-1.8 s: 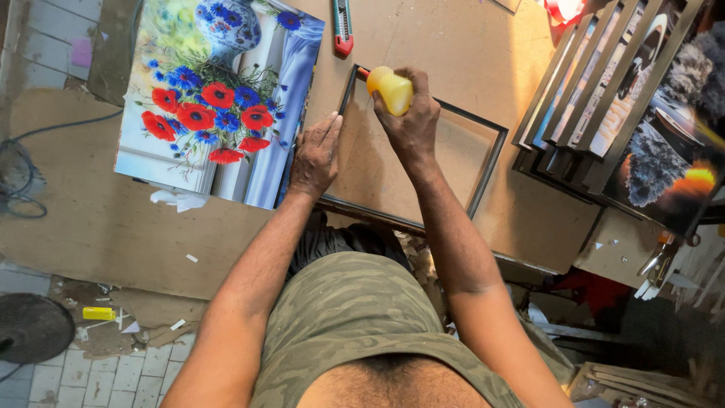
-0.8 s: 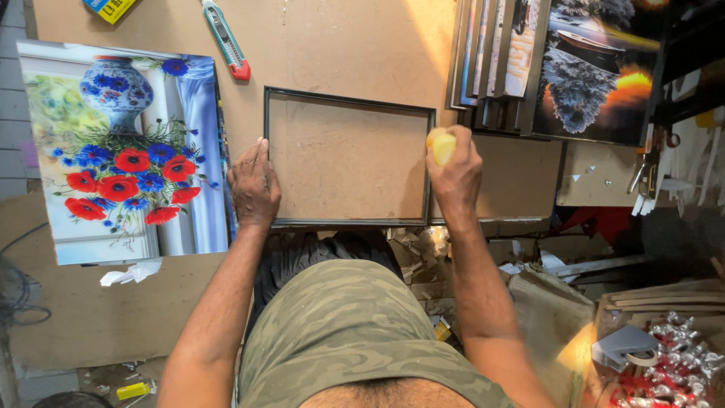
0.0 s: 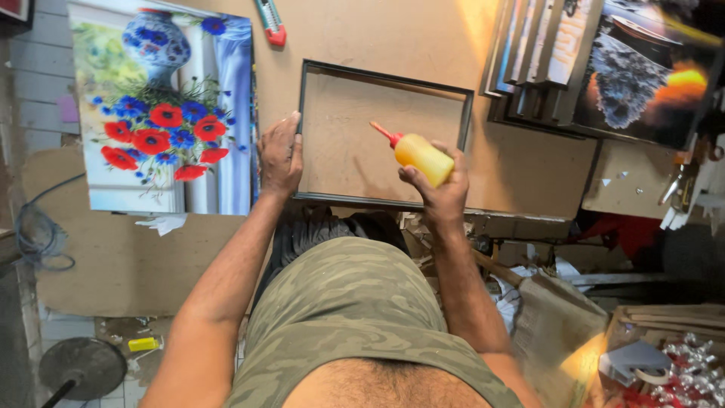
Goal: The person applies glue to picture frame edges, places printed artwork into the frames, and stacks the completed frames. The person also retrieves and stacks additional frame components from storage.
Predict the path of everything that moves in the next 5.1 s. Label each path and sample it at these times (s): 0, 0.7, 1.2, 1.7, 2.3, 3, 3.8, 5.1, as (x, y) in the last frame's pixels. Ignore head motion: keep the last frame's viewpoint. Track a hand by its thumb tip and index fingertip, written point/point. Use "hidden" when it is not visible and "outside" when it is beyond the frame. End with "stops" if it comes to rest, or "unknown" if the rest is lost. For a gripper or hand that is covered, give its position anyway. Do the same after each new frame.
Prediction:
yellow glue bottle with red nozzle: (421, 158) (338, 100) (332, 201) (476, 212) (505, 198) (510, 174) (512, 181) (512, 181)
print of red poppies in a vase: (165, 111) (165, 111) (165, 111) (165, 111) (165, 111) (164, 115) (188, 98) (333, 138)
left hand: (298, 138)/(296, 113) (293, 138)/(294, 110) (295, 139)/(293, 111) (296, 137)/(298, 109) (272, 191)/(265, 175) (101, 210)/(75, 201) (119, 200)/(94, 184) (259, 207)/(253, 177)
right hand: (410, 167)/(431, 145) (321, 112)/(336, 87) (324, 215)/(329, 188) (463, 218)/(480, 199) (508, 212)/(535, 188) (495, 183)/(537, 170) (241, 212)/(251, 192) (406, 226)/(414, 196)

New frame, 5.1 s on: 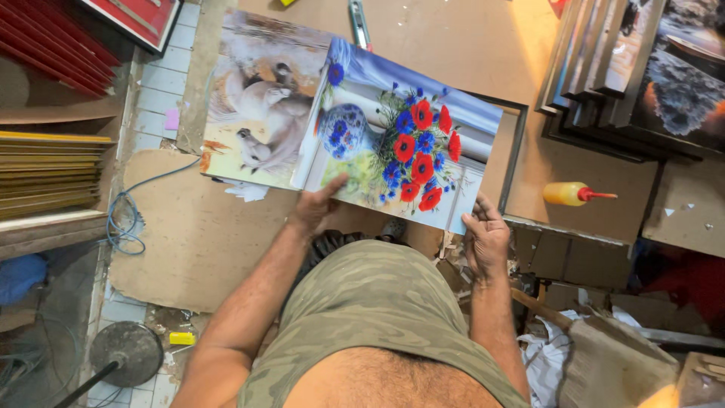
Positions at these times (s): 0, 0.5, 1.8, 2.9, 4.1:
print of red poppies in a vase: (402, 136) (439, 153) (442, 143) (441, 146) (673, 31)
thin black picture frame: (481, 153) (481, 153) (456, 140) (465, 138) outside
left hand: (341, 176)/(337, 154) (362, 174)/(364, 151) (364, 180)/(357, 166) (416, 117)/(393, 84) (561, 99)/(562, 72)
right hand: (463, 215)/(472, 189) (508, 211)/(518, 187) (498, 208)/(504, 200) (501, 127)/(520, 109) outside

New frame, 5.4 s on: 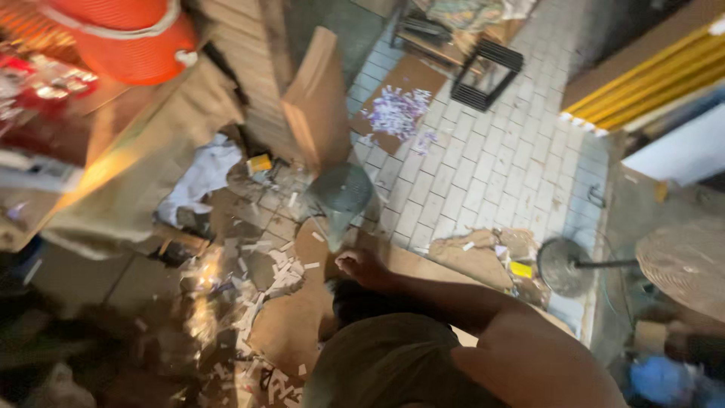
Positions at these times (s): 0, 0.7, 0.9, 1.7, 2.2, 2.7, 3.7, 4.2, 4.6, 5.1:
bundle of thin pale metallic frames: hidden hidden hidden (225, 20) (225, 20) (225, 20) outside outside outside outside
right hand: (337, 261)/(336, 260) (526, 145)/(526, 143) (531, 110)/(530, 109) (489, 26)/(487, 31) outside outside outside outside outside outside

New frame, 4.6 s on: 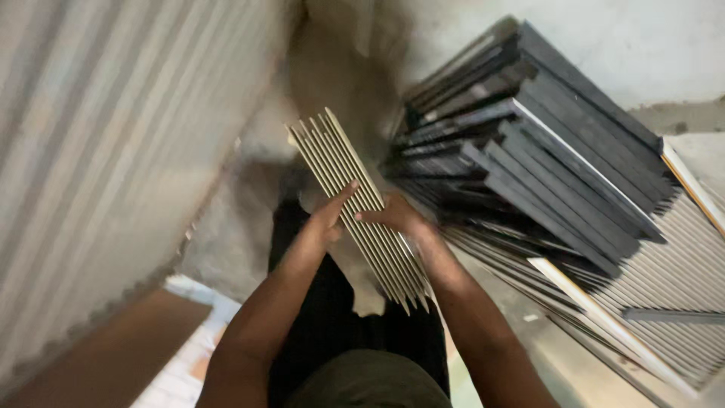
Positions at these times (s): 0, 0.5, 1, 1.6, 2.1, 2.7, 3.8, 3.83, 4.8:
bundle of thin pale metallic frames: (358, 210) (282, 120) (258, 77) (232, 98) stops
stack of dark gray frames: (544, 159) (544, 159) (544, 159) (523, 168) (518, 172) (483, 189) (355, 54) (362, 60) (359, 32)
left hand: (351, 184)/(353, 184) (285, 47)/(271, 41) (263, 55)/outside (454, 90)/(461, 47) (563, 136)/(555, 96) (485, 130)/(478, 114) outside outside (319, 57)/(364, 2)
right hand: (359, 217)/(362, 210) (256, 67)/(274, 80) (303, 132)/(312, 126) (556, 221)/(538, 191) (558, 233)/(551, 191) (515, 229)/(512, 186) (340, 67)/(334, 51) (357, 82)/(346, 57) (361, 14)/(334, 11)

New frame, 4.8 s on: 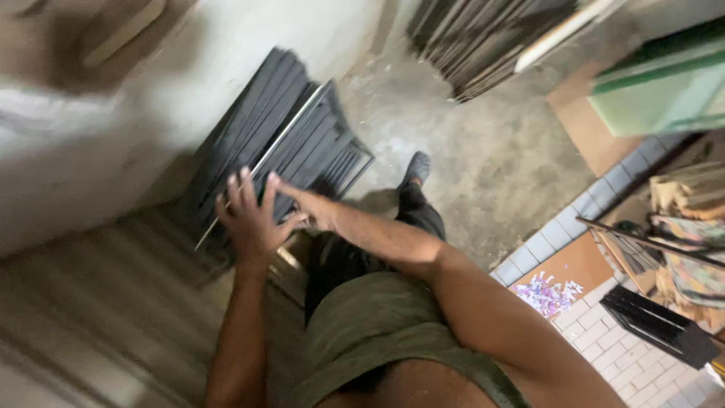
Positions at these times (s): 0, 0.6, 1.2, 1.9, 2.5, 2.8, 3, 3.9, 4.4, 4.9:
stack of dark gray frames: (272, 153) (313, 143) stops
white and gold three-sided frame: (566, 28) (566, 28) (566, 28) outside outside (675, 37) (676, 5) hidden hidden hidden
left hand: (300, 211)/(269, 171) (323, 232)/(291, 214) (395, 166)/(368, 140) outside outside outside outside/(505, 13) outside outside outside
right hand: (277, 176)/(266, 187) (452, 141)/(445, 146) (552, 13)/(534, 20) outside outside outside outside/(724, 18) outside outside outside

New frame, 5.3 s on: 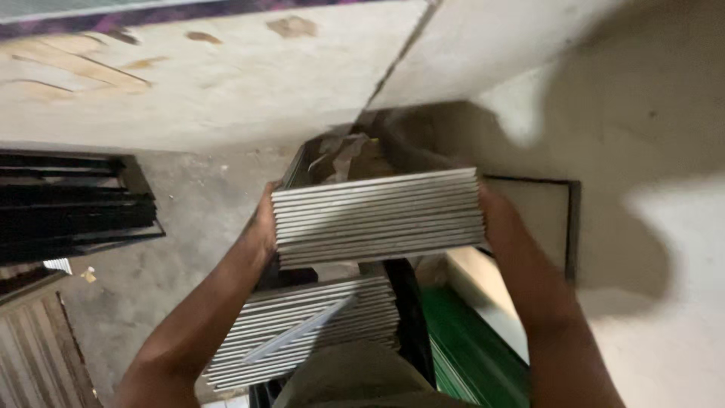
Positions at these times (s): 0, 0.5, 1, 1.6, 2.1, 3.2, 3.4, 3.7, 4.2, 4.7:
stack of thin white frames: (377, 218) (415, 127) (416, 135) (416, 135) (416, 135) hidden hidden hidden hidden hidden
stack of thin white frames with a gray strip on top: (306, 331) (306, 331) (306, 331) (321, 302) (435, 251) (334, 206) hidden hidden hidden hidden
left hand: (274, 182)/(307, 192) (306, 120)/(330, 130) (199, 232)/(203, 237) (226, 259)/(265, 271) (329, 222)/(353, 220) (185, 351)/(189, 347) outside/(188, 401) outside outside outside
right hand: (470, 150)/(440, 160) (545, 100)/(509, 92) (481, 190)/(462, 180) (404, 230)/(384, 244) (499, 174)/(472, 189) (308, 263)/(304, 213) (231, 269)/(216, 227) (109, 324)/(93, 295) outside outside

